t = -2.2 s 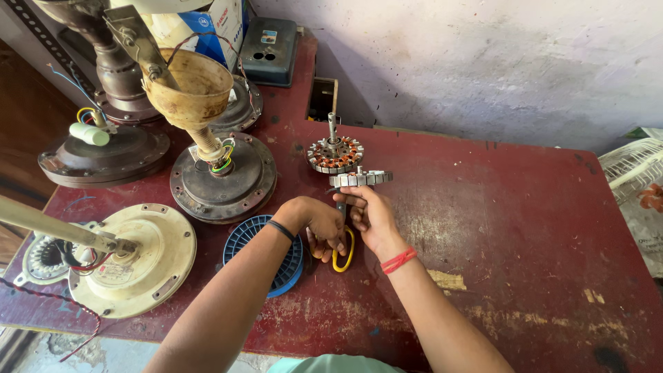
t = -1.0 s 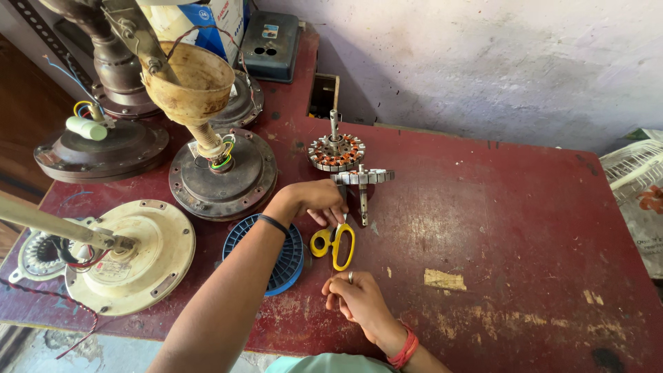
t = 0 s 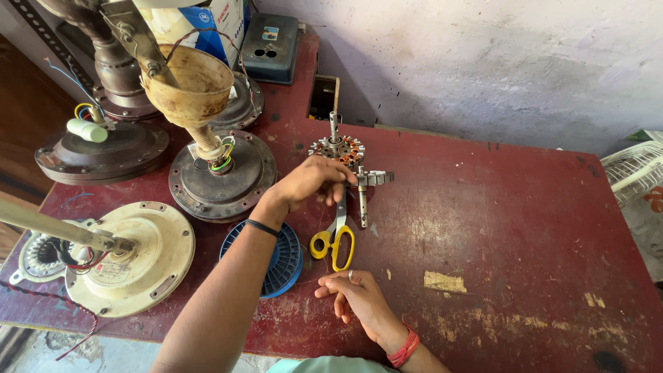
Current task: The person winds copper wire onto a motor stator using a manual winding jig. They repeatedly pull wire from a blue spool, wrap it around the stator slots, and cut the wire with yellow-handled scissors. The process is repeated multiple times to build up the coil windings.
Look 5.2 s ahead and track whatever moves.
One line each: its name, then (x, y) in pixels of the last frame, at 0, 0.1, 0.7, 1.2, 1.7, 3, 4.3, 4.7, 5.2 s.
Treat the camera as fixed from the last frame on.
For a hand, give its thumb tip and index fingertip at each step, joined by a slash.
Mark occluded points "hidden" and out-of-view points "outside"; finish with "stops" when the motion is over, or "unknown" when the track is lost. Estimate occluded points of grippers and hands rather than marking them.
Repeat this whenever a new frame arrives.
thin copper wire strand: (331, 259) (331, 258) (343, 206) (348, 193) (342, 260) (347, 245) (337, 275) (333, 270) (332, 268)
left hand: (341, 176)/(355, 184) (348, 205)/(360, 213) (339, 246)/(343, 254) (355, 183)/(355, 166) (356, 185)/(355, 172) (342, 244)/(331, 242) (351, 214)/(337, 221) (331, 185)/(339, 191) (346, 217)/(360, 222)
right hand: (331, 279)/(322, 285) (333, 278)/(323, 283) (358, 196)/(350, 196) (356, 193)/(349, 194) (345, 287)/(338, 293) (363, 254)/(357, 253) (338, 297)/(330, 303) (333, 289)/(327, 301) (336, 290)/(328, 295)

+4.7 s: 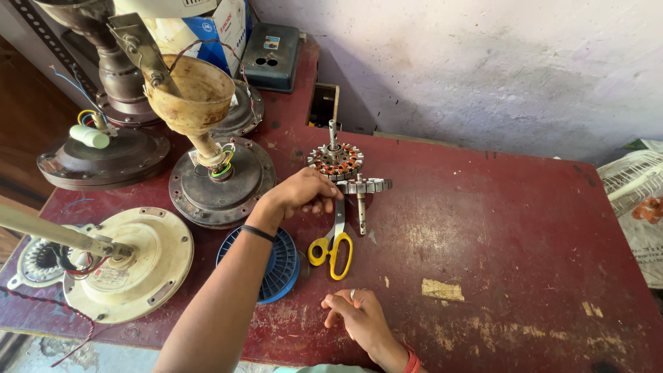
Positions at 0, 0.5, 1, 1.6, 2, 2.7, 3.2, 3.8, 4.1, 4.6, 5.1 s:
blue spool of copper wire: (258, 262) (258, 262) (258, 262) (258, 262) (258, 262) (266, 267) (286, 246) (332, 217) (328, 208) (346, 267) (331, 216)
thin copper wire strand: (330, 278) (329, 276) (357, 208) (344, 201) (336, 288) (323, 284) (336, 272) (309, 289) (321, 257) (367, 216) (301, 294)
left hand: (329, 192)/(338, 199) (344, 225)/(358, 230) (351, 187)/(333, 193) (353, 188)/(352, 179) (352, 187)/(352, 178) (292, 283)/(289, 239) (274, 241)/(257, 202) (318, 213)/(295, 183) (313, 207)/(285, 179) (331, 244)/(336, 206) (345, 246)/(310, 182)
right hand: (331, 297)/(325, 309) (333, 298)/(325, 303) (375, 218)/(368, 219) (354, 201)/(348, 203) (338, 317)/(332, 322) (346, 301)/(339, 304) (341, 273)/(344, 243) (332, 256)/(337, 243) (325, 251)/(320, 257) (389, 226)/(385, 220) (311, 306)/(302, 307)

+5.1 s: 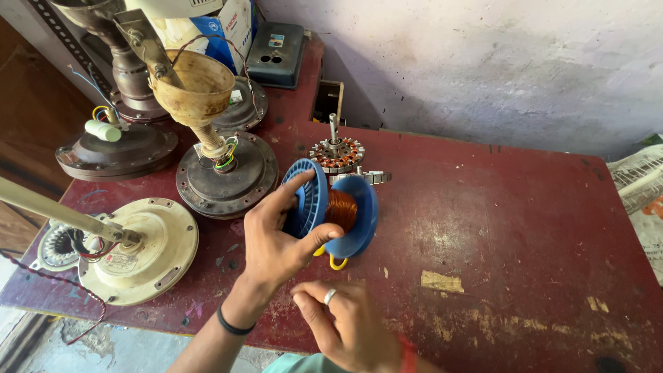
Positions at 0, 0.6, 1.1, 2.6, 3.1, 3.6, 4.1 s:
blue spool of copper wire: (333, 209) (315, 194) (271, 252) (274, 263) stops
thin copper wire strand: (300, 284) (309, 255) (317, 231) (344, 246) (350, 242) (346, 205) (344, 234)
left hand: (343, 236)/(310, 174) (332, 206)/(291, 167) (310, 278)/(290, 225) (350, 177)/(349, 173) (344, 228)/(347, 227) (350, 229)/(333, 231) (346, 193)/(344, 200)
right hand: (310, 295)/(302, 296) (305, 265)/(309, 251) (322, 239)/(317, 230) (347, 272)/(345, 265) (359, 255)/(355, 250) (353, 193)/(349, 194) (346, 253)/(343, 252)

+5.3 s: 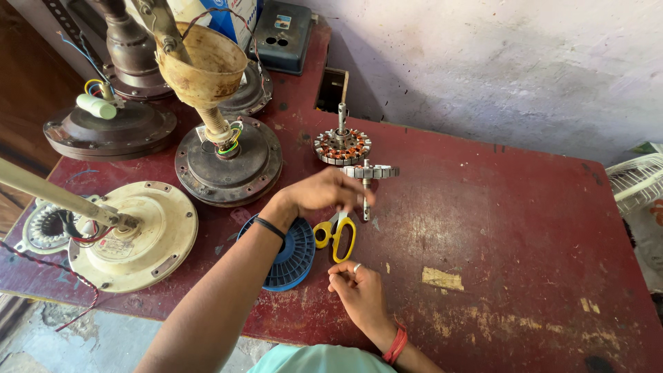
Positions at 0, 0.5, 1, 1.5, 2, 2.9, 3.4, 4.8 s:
blue spool of copper wire: (279, 253) (279, 253) (279, 253) (279, 253) (279, 253) (279, 253) (279, 253) (340, 238)
thin copper wire strand: (336, 254) (349, 201) (352, 206) (339, 259) (335, 258) (348, 198) (348, 249) (324, 291)
left hand: (357, 204)/(372, 203) (339, 237)/(346, 242) (341, 234)/(346, 236) (352, 192)/(355, 199) (340, 167)/(347, 176) (345, 238)/(350, 245) (344, 224)/(347, 232) (317, 219)/(312, 194)
right hand: (333, 277)/(331, 275) (364, 192)/(357, 192) (362, 220)/(355, 223) (339, 277)/(334, 283) (334, 278)/(330, 286) (360, 189)/(353, 189) (356, 269)/(349, 273) (408, 209)/(366, 196)

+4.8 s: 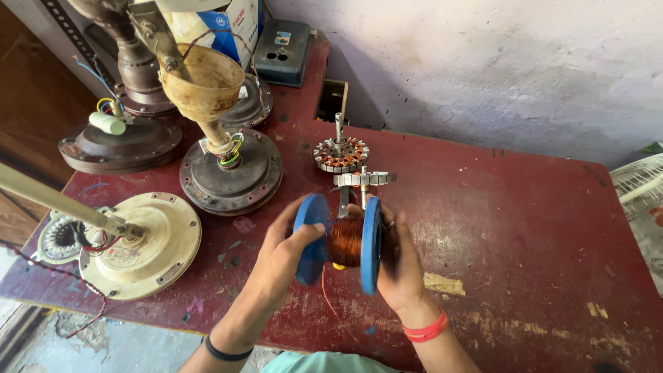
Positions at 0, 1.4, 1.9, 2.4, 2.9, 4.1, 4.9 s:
blue spool of copper wire: (341, 242) (359, 251) (288, 257) (273, 285) (278, 278) stops
thin copper wire strand: (326, 294) (365, 220) (347, 214) (351, 209) (358, 218) (370, 212) (363, 210)
left hand: (318, 224)/(314, 200) (330, 212)/(335, 187) (311, 246)/(293, 217) (311, 301)/(286, 256) (370, 186)/(346, 199) (360, 195)/(367, 200) (357, 179)/(371, 185)
right hand: (408, 213)/(366, 201) (359, 229)/(355, 220) (351, 221)/(347, 214) (353, 221)/(354, 213) (357, 235)/(362, 213) (374, 227)/(373, 222) (366, 227)/(366, 227)

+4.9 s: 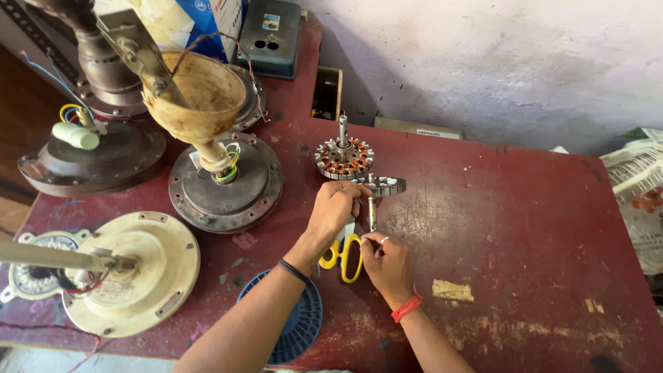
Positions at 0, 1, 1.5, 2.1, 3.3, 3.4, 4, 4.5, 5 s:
thin copper wire strand: (362, 224) (361, 237) (349, 216) (346, 256) (340, 260) (340, 260) (351, 265) (349, 211) (346, 290)
left hand: (354, 191)/(369, 197) (349, 244)/(363, 251) (346, 269)/(353, 274) (348, 212)/(355, 214) (335, 203)/(342, 209) (334, 201)/(342, 207) (346, 254)/(351, 258) (349, 243)/(339, 245) (347, 213)/(353, 217)
right hand: (364, 239)/(363, 237) (356, 242)/(358, 245) (367, 202)/(357, 202) (348, 281)/(338, 279) (348, 286)/(343, 289) (347, 288)/(341, 291) (358, 277)/(352, 277) (358, 200)/(352, 201) (347, 312)/(343, 318)

